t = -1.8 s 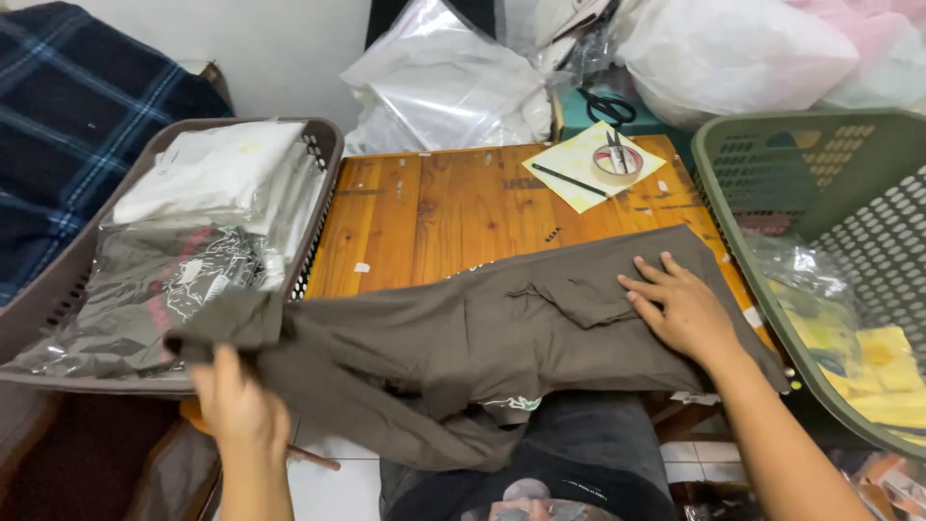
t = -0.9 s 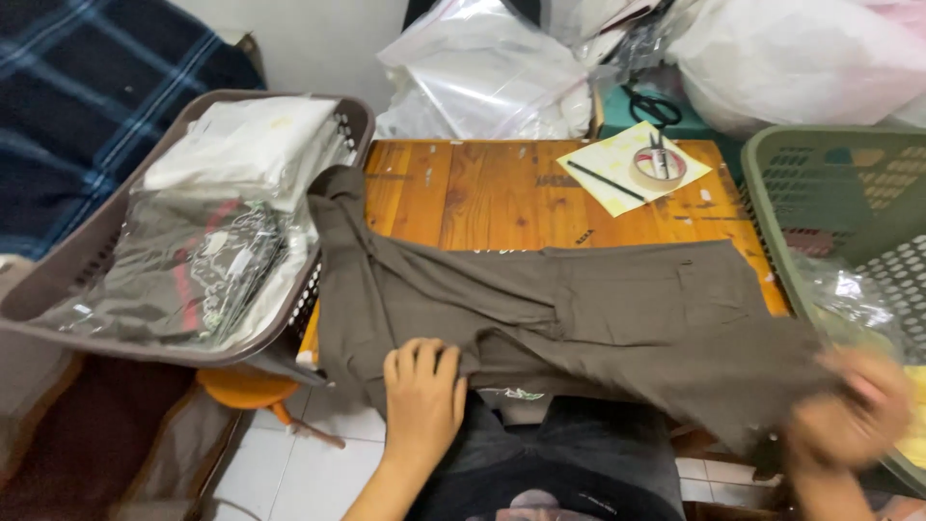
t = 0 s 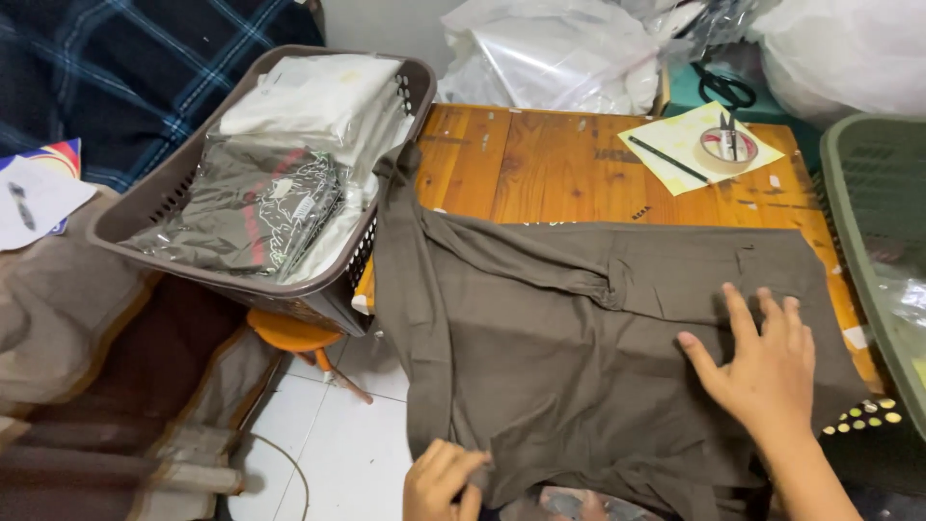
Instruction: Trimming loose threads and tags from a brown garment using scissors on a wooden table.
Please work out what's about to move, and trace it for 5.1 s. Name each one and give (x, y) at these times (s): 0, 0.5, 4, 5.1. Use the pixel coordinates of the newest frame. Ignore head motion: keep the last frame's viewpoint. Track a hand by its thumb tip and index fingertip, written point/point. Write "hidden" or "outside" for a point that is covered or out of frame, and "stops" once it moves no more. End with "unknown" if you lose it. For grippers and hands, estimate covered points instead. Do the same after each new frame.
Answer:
brown T-shirt: (586, 355) (573, 377) (537, 217) (528, 117)
left hand: (465, 479)/(485, 459) (433, 468)/(427, 491) (441, 278)/(424, 284) (634, 118)/(629, 122)
right hand: (684, 337)/(729, 289) (748, 334)/(749, 330) (651, 331)/(628, 310) (715, 108)/(726, 105)

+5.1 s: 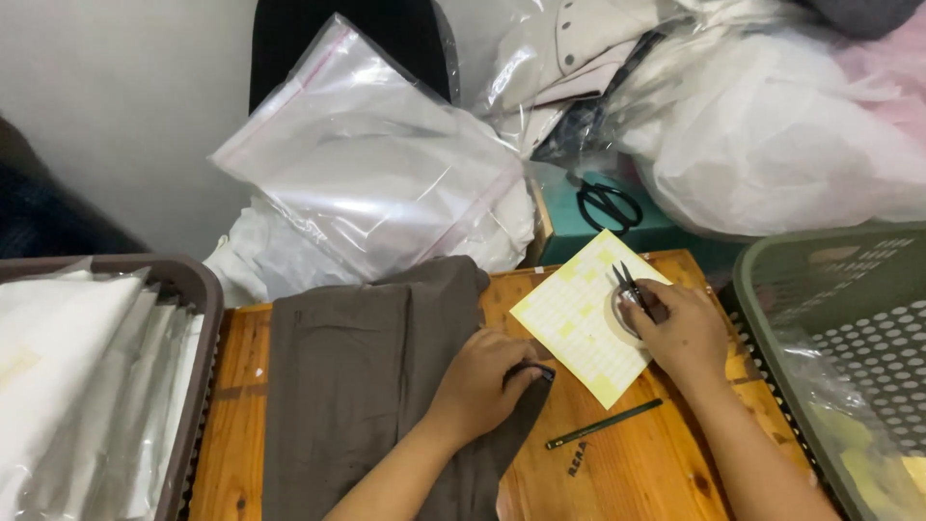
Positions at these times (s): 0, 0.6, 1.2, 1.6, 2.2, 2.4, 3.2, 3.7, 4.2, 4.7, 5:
small thread snips: (632, 291) (578, 352) (560, 371) (567, 360) (557, 367) stops
left hand: (539, 370)/(533, 375) (527, 370)/(532, 368) (537, 380)/(536, 384) (539, 376)/(546, 372) (532, 379)/(537, 372) (536, 381)/(541, 372) (538, 382)/(541, 372) (539, 380)/(543, 373) (539, 381)/(539, 350) stops
right hand: (627, 304)/(635, 288) (564, 362)/(562, 353) (556, 377)/(544, 367) (556, 355)/(552, 364) (568, 356)/(584, 390) (564, 357)/(592, 397) (556, 359)/(580, 395) (568, 348)/(578, 388) (562, 352)/(595, 396) stops

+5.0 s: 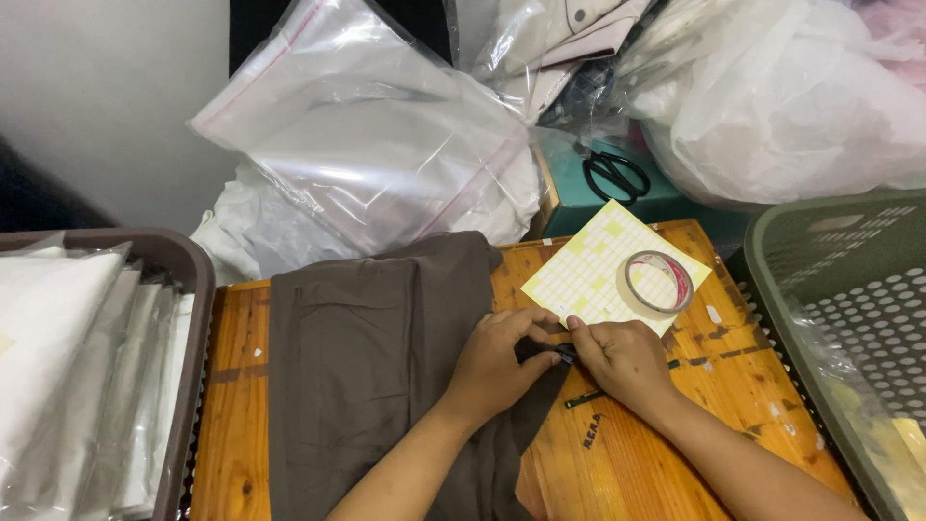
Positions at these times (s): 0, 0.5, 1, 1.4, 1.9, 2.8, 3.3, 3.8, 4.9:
brown T-shirt: (385, 379) (386, 379) (389, 377) (390, 375) (386, 375) (396, 427) outside outside outside
small thread snips: (566, 339) (567, 338) (602, 335) (595, 339) (649, 278) (659, 295) stops
left hand: (557, 353)/(559, 324) (557, 353)/(559, 323) (550, 337)/(558, 321) (558, 340)/(559, 325) (547, 330)/(560, 333) (544, 340)/(554, 335) outside/(469, 496) outside outside
right hand: (572, 325)/(608, 368) (574, 326)/(611, 368) (577, 338)/(578, 342) (570, 333)/(569, 349) (644, 284)/(644, 276) (605, 364)/(614, 364) outside outside outside

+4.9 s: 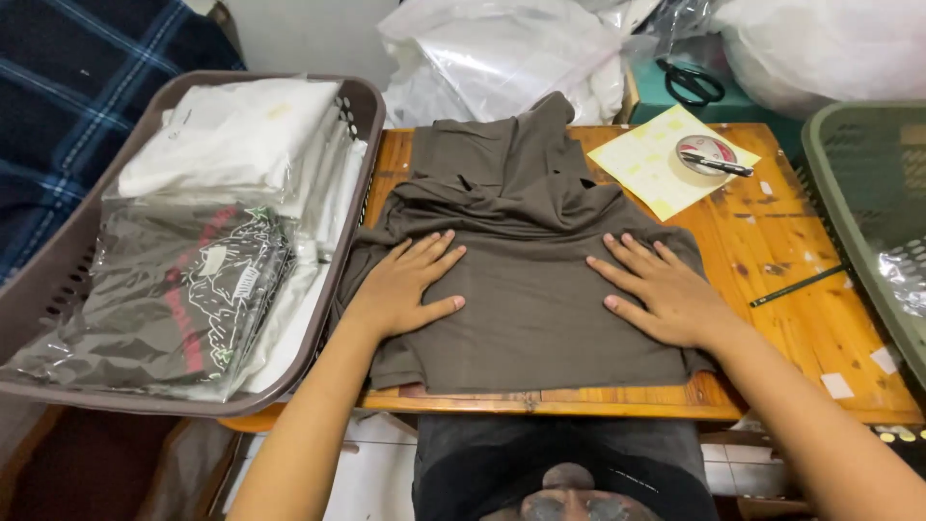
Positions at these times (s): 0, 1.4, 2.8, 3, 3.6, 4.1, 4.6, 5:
brown T-shirt: (524, 260) (528, 268) (527, 281) (520, 282) (518, 282) (524, 282) (527, 276) (537, 271)
left hand: (461, 304)/(464, 249) (435, 375)/(423, 396) (428, 411)/(431, 404) (406, 403)/(419, 385) (381, 425)/(353, 356) (396, 390)/(378, 367) (448, 354)/(444, 357) (450, 363)/(453, 374)
right hand: (609, 303)/(589, 260) (665, 355)/(665, 365) (642, 350)/(628, 334) (642, 353)/(629, 333) (645, 352)/(631, 334) (642, 347)/(631, 333) (554, 336)/(542, 307) (525, 353)/(532, 366)

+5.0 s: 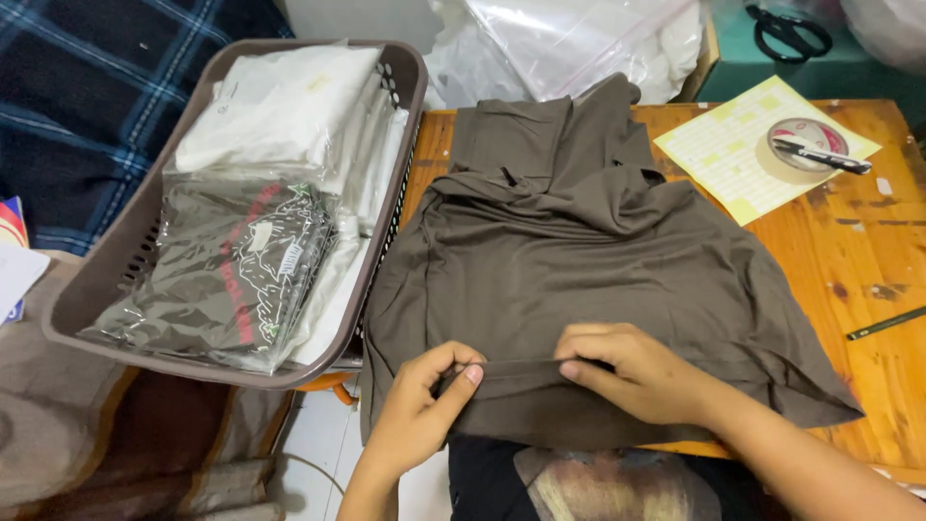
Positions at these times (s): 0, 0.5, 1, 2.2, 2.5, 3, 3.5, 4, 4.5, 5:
brown T-shirt: (579, 275) (595, 282) (653, 273) (648, 283) (644, 282) (647, 287) (645, 277) (641, 276) (657, 278) (646, 284)
left hand: (479, 369)/(483, 379) (609, 464)/(590, 437) (671, 485)/(688, 450) (484, 393)/(565, 347) (489, 402)/(583, 364) (488, 385)/(579, 366) (587, 408)/(632, 402) (510, 396)/(609, 434) (453, 394)/(522, 364) (431, 383)/(496, 371)
right hand: (560, 365)/(567, 378) (608, 413)/(633, 434) (583, 310)/(598, 341) (773, 421)/(722, 416) (774, 420)/(736, 373) (755, 399)/(708, 388) (706, 408)/(676, 364) (767, 446)/(716, 389) (852, 442)/(846, 438) (812, 469)/(838, 480)

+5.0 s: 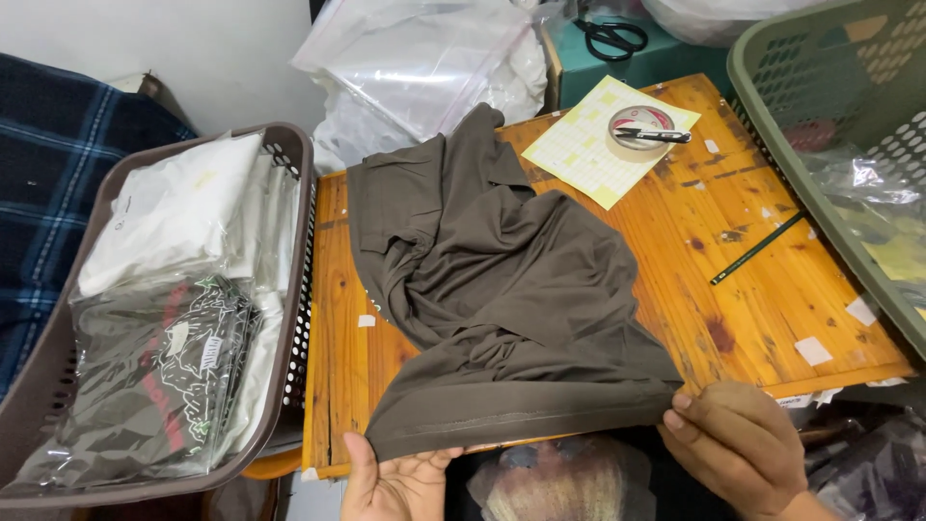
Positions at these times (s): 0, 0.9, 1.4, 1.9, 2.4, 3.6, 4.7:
brown T-shirt: (506, 289) (501, 286) (495, 291) (498, 286) (507, 288) (472, 301) (480, 301)
left hand: (348, 435)/(413, 404) (447, 426)/(466, 378) (356, 440)/(402, 380) (386, 434)/(444, 373) (393, 434)/(431, 378) (359, 451)/(447, 391) (359, 480)/(395, 423)
right hand: (663, 413)/(676, 416) (544, 470)/(557, 456) (616, 396)/(593, 389) (591, 406)/(584, 404) (582, 420)/(569, 418) (599, 384)/(596, 389) (585, 307)/(577, 269)

